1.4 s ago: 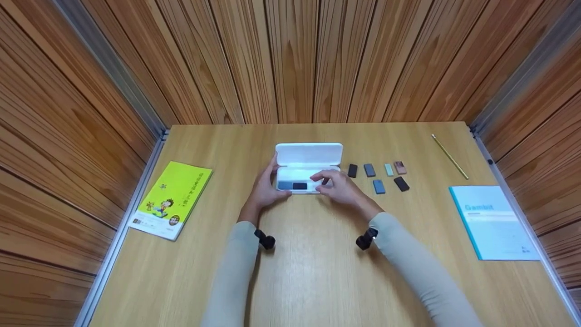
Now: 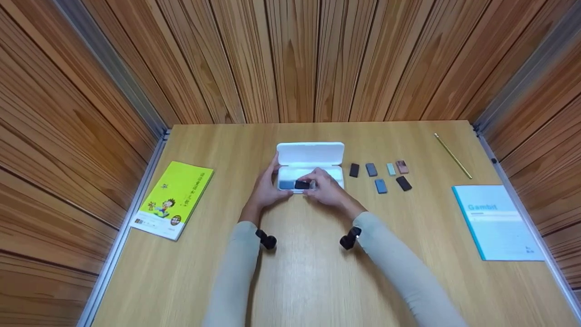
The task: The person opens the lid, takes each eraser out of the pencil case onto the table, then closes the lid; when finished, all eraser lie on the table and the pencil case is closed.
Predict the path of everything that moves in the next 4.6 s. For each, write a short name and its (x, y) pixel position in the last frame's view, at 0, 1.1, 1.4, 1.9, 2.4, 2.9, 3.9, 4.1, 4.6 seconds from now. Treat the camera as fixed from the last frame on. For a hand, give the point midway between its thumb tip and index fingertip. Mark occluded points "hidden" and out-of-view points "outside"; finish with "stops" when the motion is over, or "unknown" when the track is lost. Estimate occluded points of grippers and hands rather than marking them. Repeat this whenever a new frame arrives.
black eraser: (302, 185) (304, 184) (307, 183) (309, 181) (317, 178) (338, 176) (361, 182) stops
right hand: (305, 187) (304, 186) (307, 184) (309, 183) (315, 180) (336, 177) (361, 183) stops

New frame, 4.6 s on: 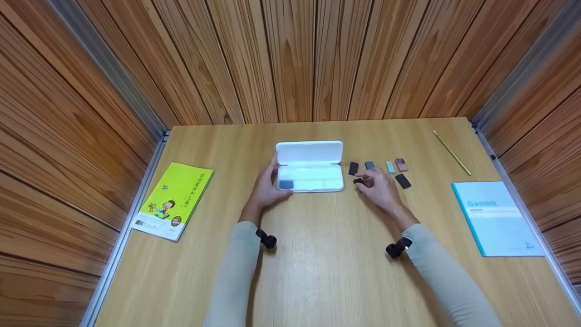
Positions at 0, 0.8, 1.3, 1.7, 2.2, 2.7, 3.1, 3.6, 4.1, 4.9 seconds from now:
blue eraser: (286, 184) (286, 184) (286, 184) (286, 184) (286, 184) (285, 184) (286, 184) (287, 184) (292, 181) (316, 176)
right hand: (361, 181) (336, 181) (313, 182) (301, 184) (296, 186) (292, 184) (292, 184) (294, 185) (299, 182) (322, 177)

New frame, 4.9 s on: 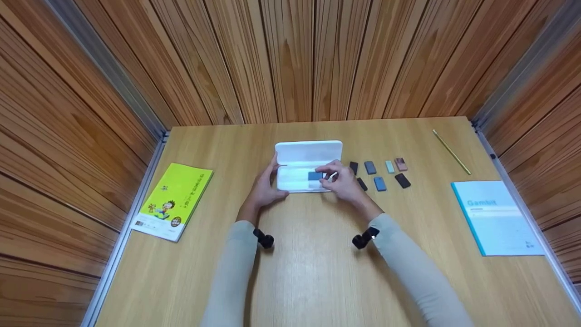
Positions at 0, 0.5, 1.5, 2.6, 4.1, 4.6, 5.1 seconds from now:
blue eraser: (315, 176) (337, 169) (400, 172) (415, 178) stops
right hand: (321, 177) (345, 170) (407, 174) (423, 180) (374, 171) (354, 158) (345, 147)

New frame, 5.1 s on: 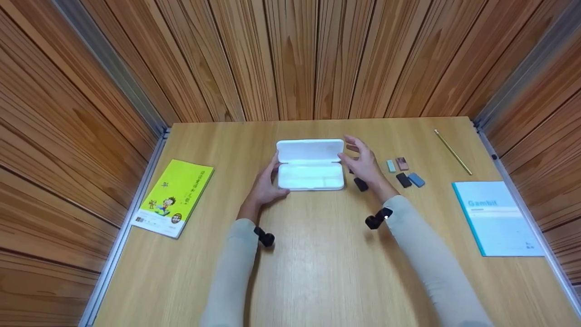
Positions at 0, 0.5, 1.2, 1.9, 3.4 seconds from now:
right hand: (346, 145) (341, 147) (339, 157) (335, 170) (333, 179)

